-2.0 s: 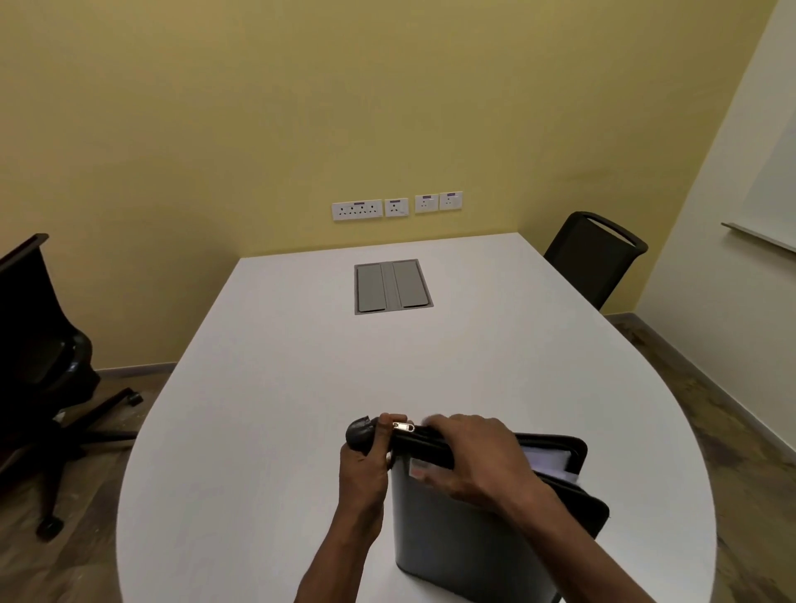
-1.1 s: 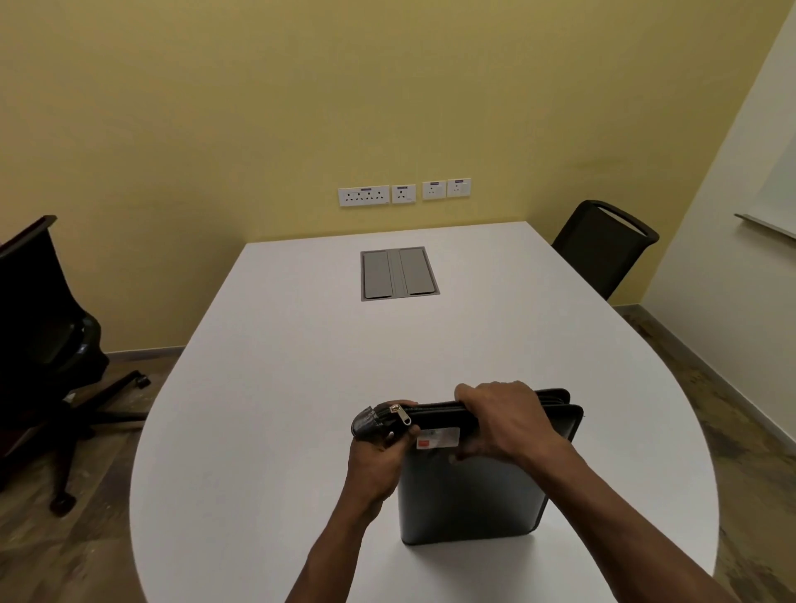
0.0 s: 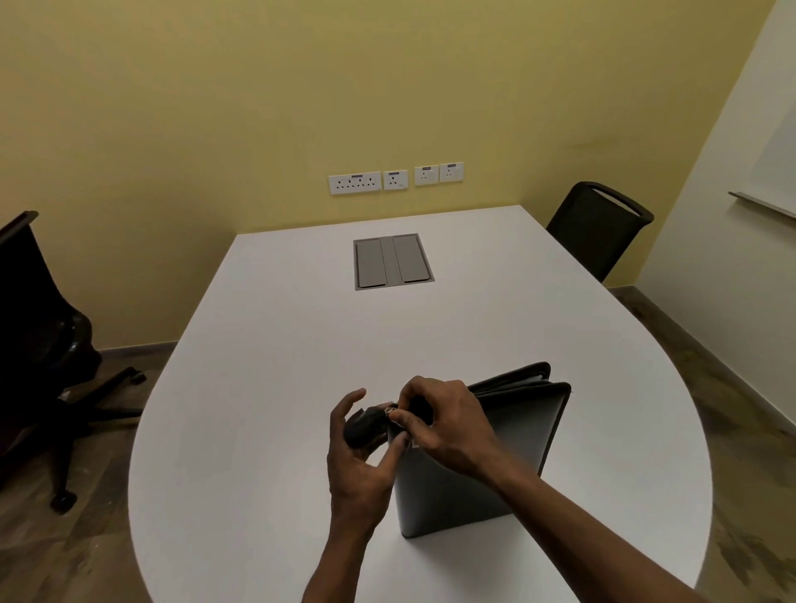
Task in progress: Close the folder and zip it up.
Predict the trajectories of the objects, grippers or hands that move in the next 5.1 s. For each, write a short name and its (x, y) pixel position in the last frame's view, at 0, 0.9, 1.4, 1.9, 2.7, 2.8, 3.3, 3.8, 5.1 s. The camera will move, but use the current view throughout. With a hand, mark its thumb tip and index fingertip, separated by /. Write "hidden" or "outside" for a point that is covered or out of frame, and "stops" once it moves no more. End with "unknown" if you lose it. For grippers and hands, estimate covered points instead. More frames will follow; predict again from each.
black zippered folder: (475, 453) (476, 457) (472, 456) (478, 454) (450, 458) (442, 456) (446, 465) (443, 472) (437, 475)
left hand: (406, 440)/(371, 394) (390, 422)/(392, 405) (400, 420)/(399, 406) (453, 407)/(459, 404) (503, 397)/(495, 385) (514, 387)/(516, 383) (516, 405)/(513, 402) (511, 416)/(512, 411) (520, 422)/(505, 421)
right hand: (388, 411)/(401, 409) (403, 400)/(414, 411) (452, 389)/(462, 398) (464, 387)/(471, 398) (514, 374)/(519, 384) (514, 377)/(517, 386) (534, 379)/(541, 394) (532, 392)/(536, 411) (534, 393)/(546, 415)

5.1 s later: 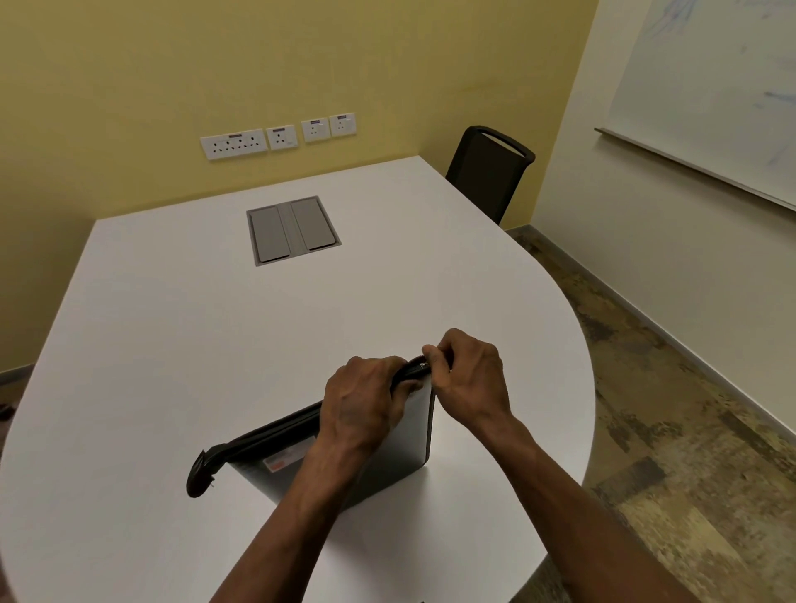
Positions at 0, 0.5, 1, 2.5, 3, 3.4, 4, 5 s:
black zippered folder: (346, 445) (346, 441) (354, 421) (368, 417) (413, 439) (415, 445) (415, 450) (407, 447)
left hand: (419, 374)/(406, 376) (418, 370)/(403, 374) (373, 372)/(369, 358) (316, 394)/(320, 389) (369, 441)/(371, 421) (397, 432)/(401, 415) (392, 443)/(392, 429) (383, 442)/(385, 440)
right hand: (431, 343)/(444, 362) (436, 360)/(440, 381) (420, 350)/(424, 374) (437, 372)/(447, 393) (409, 402)/(421, 420) (407, 414)/(420, 421) (431, 418)/(435, 420) (434, 407)/(438, 407)

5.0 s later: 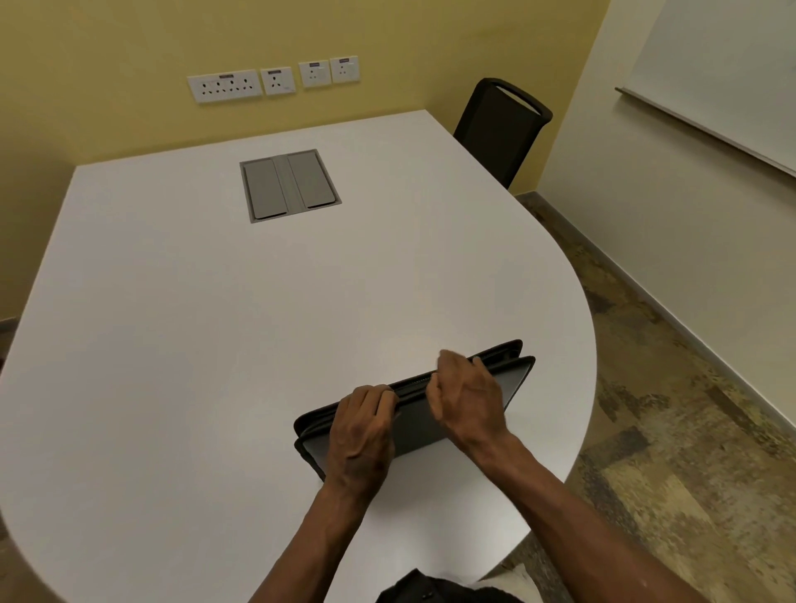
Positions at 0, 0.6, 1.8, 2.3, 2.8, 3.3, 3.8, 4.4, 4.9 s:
black zippered folder: (413, 416) (405, 416) (400, 446) (403, 440) (401, 432) (402, 425) (401, 412) (397, 396) (396, 387)
left hand: (388, 411)/(391, 409) (372, 414)/(380, 417) (463, 425)/(504, 387) (494, 397)/(490, 400) (491, 388)/(489, 391) (496, 380)/(482, 391) (496, 382)/(496, 371) (490, 377)/(485, 379) (475, 369)/(484, 342)
right hand: (442, 377)/(446, 378) (492, 358)/(497, 361) (534, 374)/(534, 384) (532, 369)/(534, 379) (506, 372)/(508, 375) (531, 362)/(532, 374) (510, 365)/(516, 373) (524, 391)/(528, 401) (503, 409)/(504, 417)

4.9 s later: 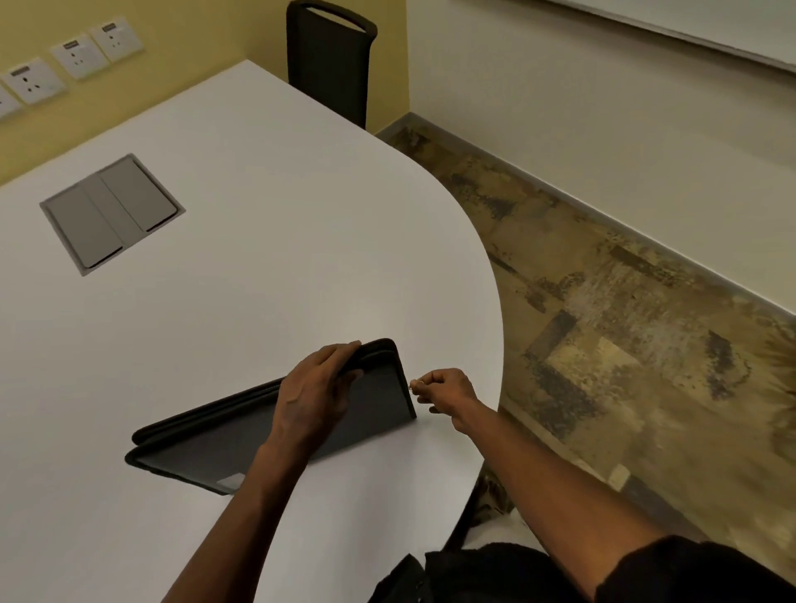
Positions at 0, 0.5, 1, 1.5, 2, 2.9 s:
black zippered folder: (284, 423) (279, 434) (295, 432) (291, 438) (254, 397) (281, 422)
left hand: (356, 372)/(354, 340) (341, 375)/(347, 354) (354, 380)/(370, 353) (300, 491)/(272, 517) (214, 465)/(217, 450) (271, 474)/(234, 472)
right hand: (411, 384)/(416, 390) (416, 425)/(420, 423) (377, 393)/(361, 359) (357, 392)/(358, 388) (338, 383)/(334, 372) (358, 430)/(359, 408)

